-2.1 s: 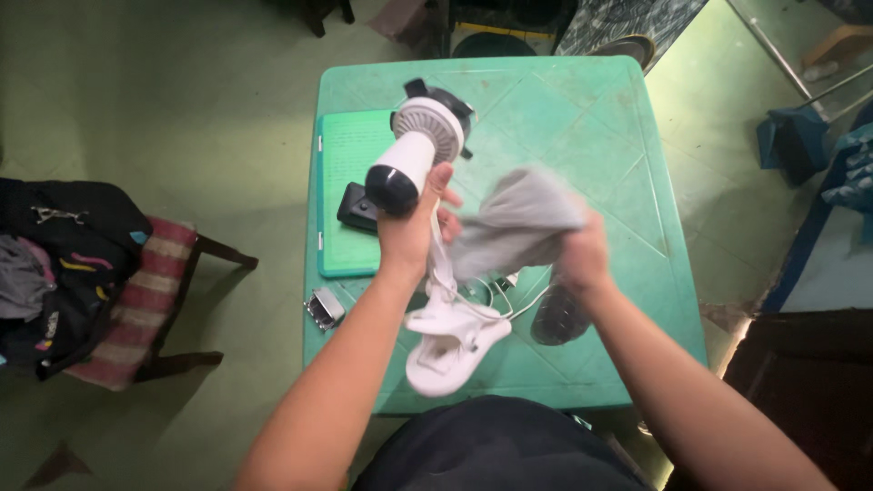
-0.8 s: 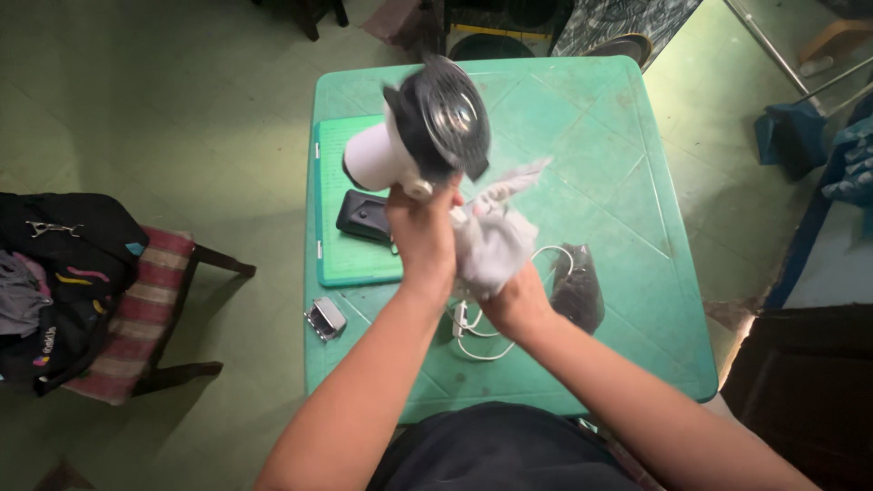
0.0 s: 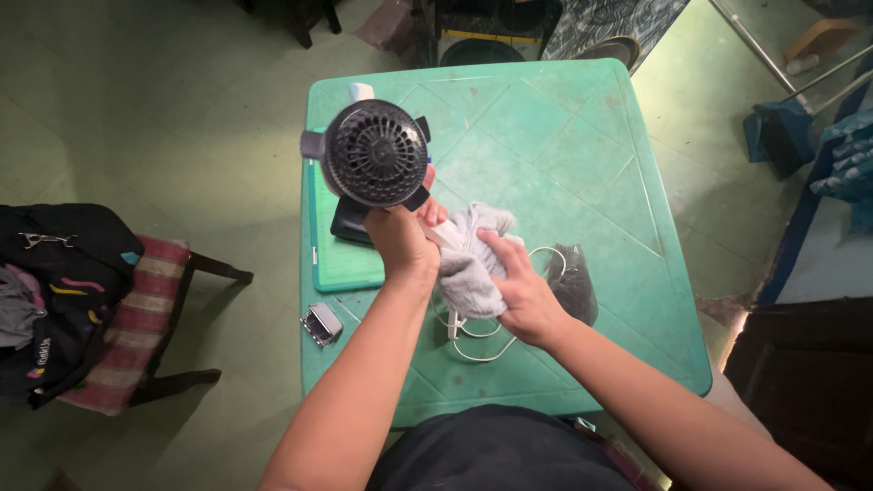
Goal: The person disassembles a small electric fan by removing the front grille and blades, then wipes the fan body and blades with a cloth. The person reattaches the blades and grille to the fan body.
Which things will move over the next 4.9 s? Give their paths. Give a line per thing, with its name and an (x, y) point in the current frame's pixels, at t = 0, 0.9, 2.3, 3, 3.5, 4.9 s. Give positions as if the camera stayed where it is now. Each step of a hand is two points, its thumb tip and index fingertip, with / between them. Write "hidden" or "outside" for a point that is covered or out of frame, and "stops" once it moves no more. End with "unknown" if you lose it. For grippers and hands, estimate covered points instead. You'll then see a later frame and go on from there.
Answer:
white clip fan body with black hub: (389, 184) (492, 223) (496, 200) (533, 194) stops
light grey cloth: (471, 262) (793, 98) (603, 258) (621, 242) (610, 219) (649, 210)
smoky translucent fan blade: (572, 286) (572, 286) (572, 286) (572, 286) (601, 281) (671, 236)
left hand: (421, 179)/(421, 179) (484, 208)/(483, 207) (497, 220)/(486, 206) (544, 310)/(527, 295) (595, 271)/(588, 266) (616, 216)/(607, 198)
right hand: (484, 298)/(463, 271) outside (606, 243)/(600, 249) (649, 243)/(647, 253) (609, 259)/(601, 222) (632, 193)/(628, 182)

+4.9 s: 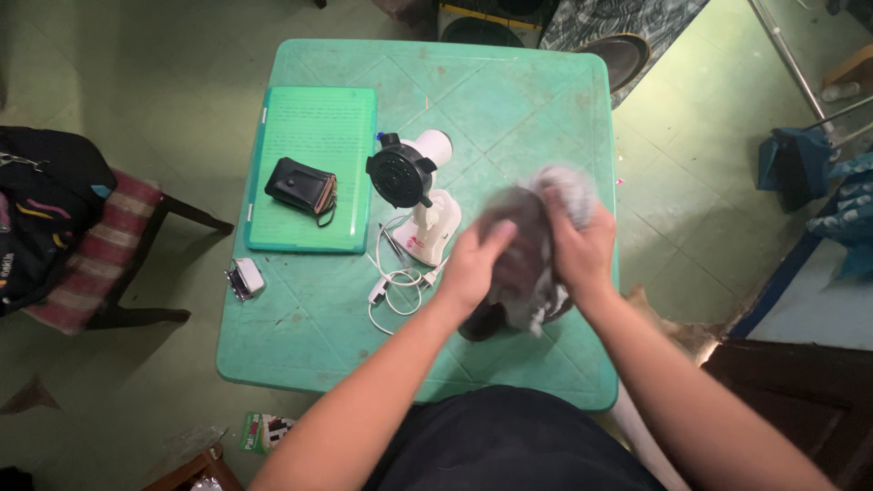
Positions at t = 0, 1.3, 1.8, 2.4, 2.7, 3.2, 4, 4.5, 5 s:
light grey cloth: (562, 225) (590, 253) (588, 287) (563, 288) (563, 281) (532, 246) (552, 198) (653, 218) (596, 261)
smoky translucent fan blade: (516, 252) (516, 213) (507, 199) (507, 199) (507, 199) (507, 199) (507, 199) (507, 199) hidden
smoky translucent fan blade: (484, 321) (484, 321) (484, 321) (484, 321) (480, 273) (514, 240) (536, 171) (493, 193) (497, 193)
left hand: (512, 225)/(517, 205) (508, 195)/(494, 203) (503, 276)/(491, 232) (468, 288)/(472, 260) (464, 263)/(454, 259) (491, 217)/(487, 218) (514, 198)/(509, 204) (481, 194)/(475, 198) (468, 298)/(462, 284)
right hand: (545, 204)/(549, 193) (636, 196)/(641, 194) (608, 259)/(609, 249) (570, 265)/(571, 260) (581, 253)/(562, 257) (526, 227)/(521, 217) (549, 197)/(549, 182) (681, 194)/(680, 184) (611, 242)/(606, 235)

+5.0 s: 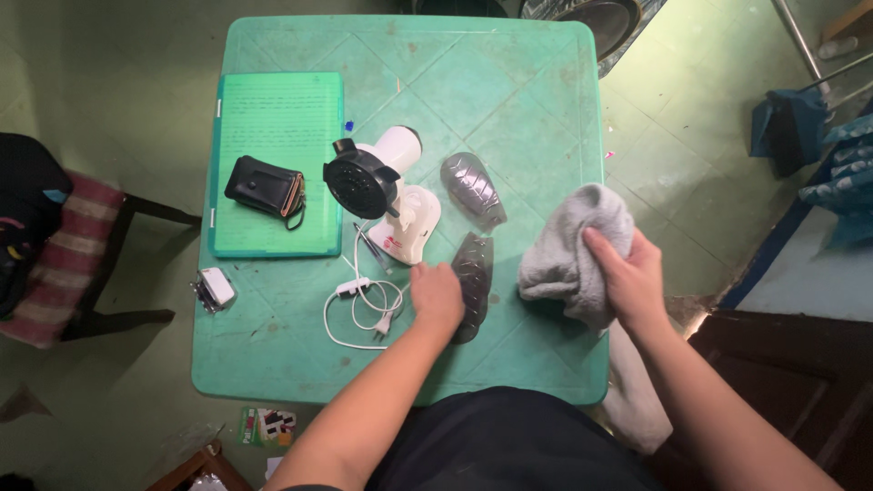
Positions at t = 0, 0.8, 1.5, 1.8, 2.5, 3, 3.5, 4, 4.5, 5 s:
light grey cloth: (576, 254) (518, 257) (525, 254) (539, 248) (567, 293) (532, 281) (506, 277) (508, 232) (547, 270) (569, 274)
smoky translucent fan blade: (471, 289) (486, 260) (479, 230) (493, 274) (456, 193) (456, 193) (456, 193) (456, 193) (456, 193) hidden
smoky translucent fan blade: hidden hidden hidden hidden (473, 279) (478, 253) (466, 208) (485, 227) (503, 245) (457, 194)
left hand: (450, 292)/(443, 278) (485, 264)/(489, 255) (482, 238)/(477, 219) (496, 254)/(497, 255) (474, 275)/(446, 266) (478, 277)/(466, 272) (481, 232)/(476, 237) (477, 241)/(482, 233) (477, 245)/(485, 236) (473, 265)/(444, 253)
right hand: (591, 234)/(586, 225) (513, 227)/(515, 223) (537, 228)/(531, 207) (536, 216)/(531, 204) (593, 249)/(585, 247) (549, 247)/(536, 246) (488, 231)/(488, 223) (494, 249)/(499, 233) (585, 189)/(570, 218) (641, 234)/(609, 236)

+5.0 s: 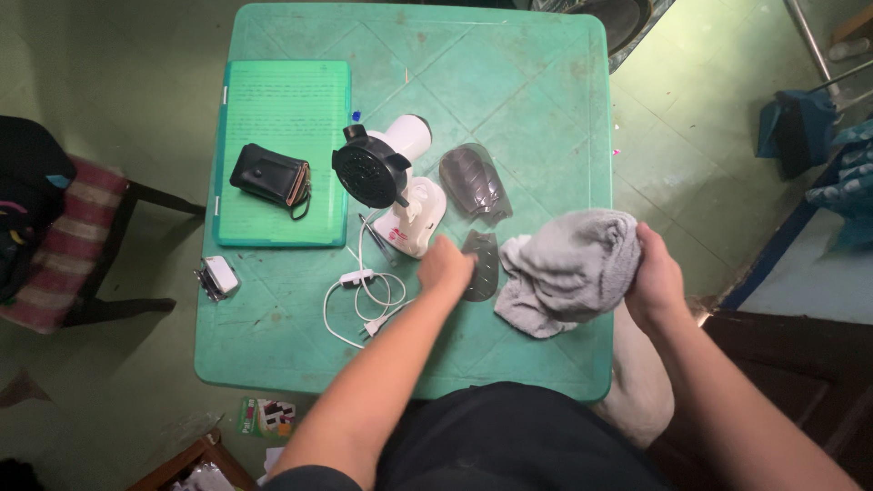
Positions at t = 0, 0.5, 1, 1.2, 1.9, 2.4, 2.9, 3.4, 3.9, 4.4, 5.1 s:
white clip fan body with black hub: (389, 184) (389, 184) (389, 184) (389, 184) (389, 184) (389, 184) (389, 184) (398, 186) (408, 182) stops
light grey cloth: (570, 269) (529, 271) (516, 269) (510, 275) (489, 302) (450, 322) stops
smoky translucent fan blade: (479, 266) (501, 251) (479, 233) (484, 219) (480, 225) (464, 264) (456, 232) (518, 146) (517, 143) (500, 147) (497, 148)
left hand: (473, 259)/(445, 247) (513, 281)/(516, 266) (473, 228)/(481, 235) (477, 235)/(478, 225) (466, 249)/(471, 246) (446, 265)/(431, 279) (428, 234)/(398, 231) (441, 214)/(373, 115) (437, 200)/(392, 128) stops
right hand: (642, 230)/(611, 231) (519, 255)/(532, 225) (521, 207)/(509, 212) (528, 213)/(522, 201) (488, 246)/(483, 233) (512, 269)/(530, 271) (465, 234)/(454, 217) (519, 154)/(512, 146) (518, 152)/(512, 146) (498, 155)/(495, 145) (488, 158)/(481, 150)

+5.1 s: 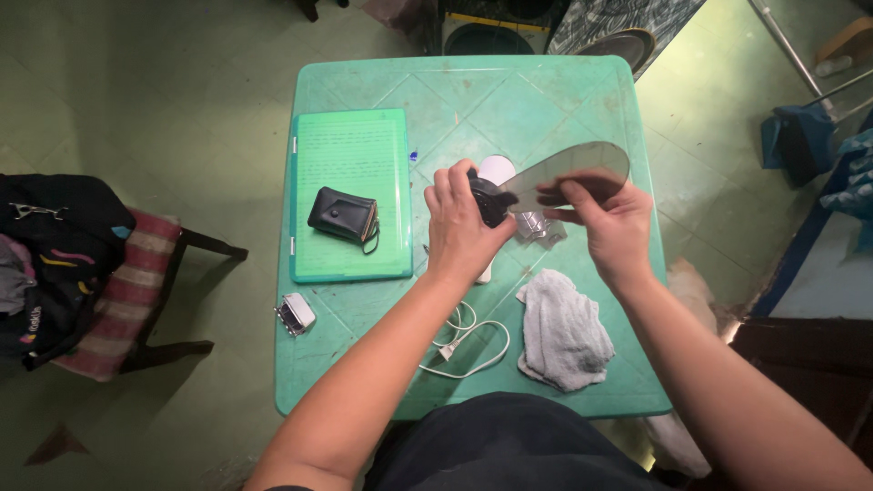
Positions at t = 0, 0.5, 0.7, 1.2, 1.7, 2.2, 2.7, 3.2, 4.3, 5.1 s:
smoky translucent fan blade: (537, 226) (537, 226) (537, 226) (537, 226) (537, 226) (537, 226) (519, 207) (603, 197) (573, 188) (574, 187)
smoky translucent fan blade: (569, 175) (561, 183) (562, 179) (538, 238) (536, 252) (538, 261) (538, 262) (532, 257) stops
left hand: (511, 220)/(470, 166) (505, 228)/(467, 169) (504, 228)/(468, 154) (505, 244)/(467, 152) (496, 233)/(480, 176) (496, 236)/(481, 175) (498, 238)/(481, 177) (493, 231)/(478, 169) (498, 213)/(482, 178) (496, 202)/(487, 183)
right hand: (568, 184)/(559, 177) (561, 194)/(556, 183) (565, 198)/(615, 134) (537, 248)/(538, 209) (586, 200)/(540, 211) (511, 260)/(507, 233) (504, 238)/(532, 219) (582, 223)/(579, 219) (534, 194)/(529, 187) (529, 196)/(527, 189)

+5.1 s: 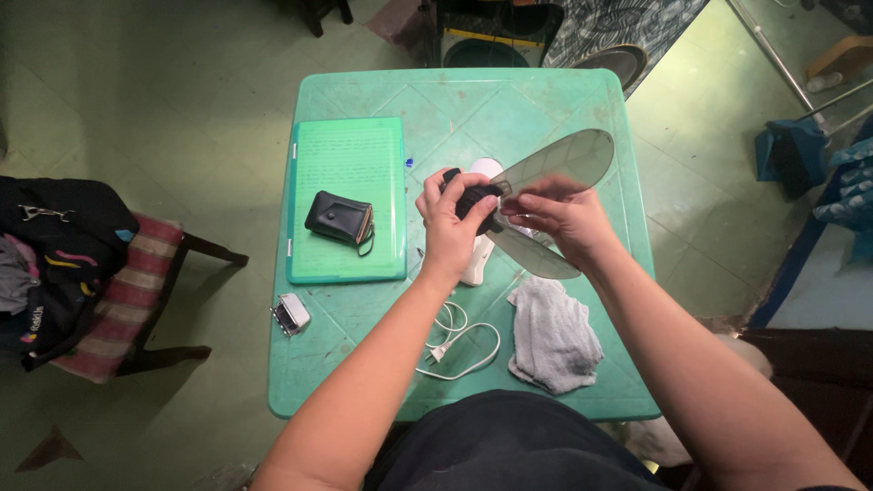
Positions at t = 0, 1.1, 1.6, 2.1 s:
smoky translucent fan blade: (558, 166) (557, 164) (563, 167) (546, 189)
smoky translucent fan blade: (535, 254) (533, 255) (527, 256) (515, 258)
left hand: (495, 204)/(487, 186) (500, 207)/(488, 187) (503, 205)/(493, 188) (504, 210)/(486, 167)
right hand: (527, 199)/(526, 192) (517, 199)/(513, 187) (521, 196)/(515, 189) (541, 199)/(525, 171)

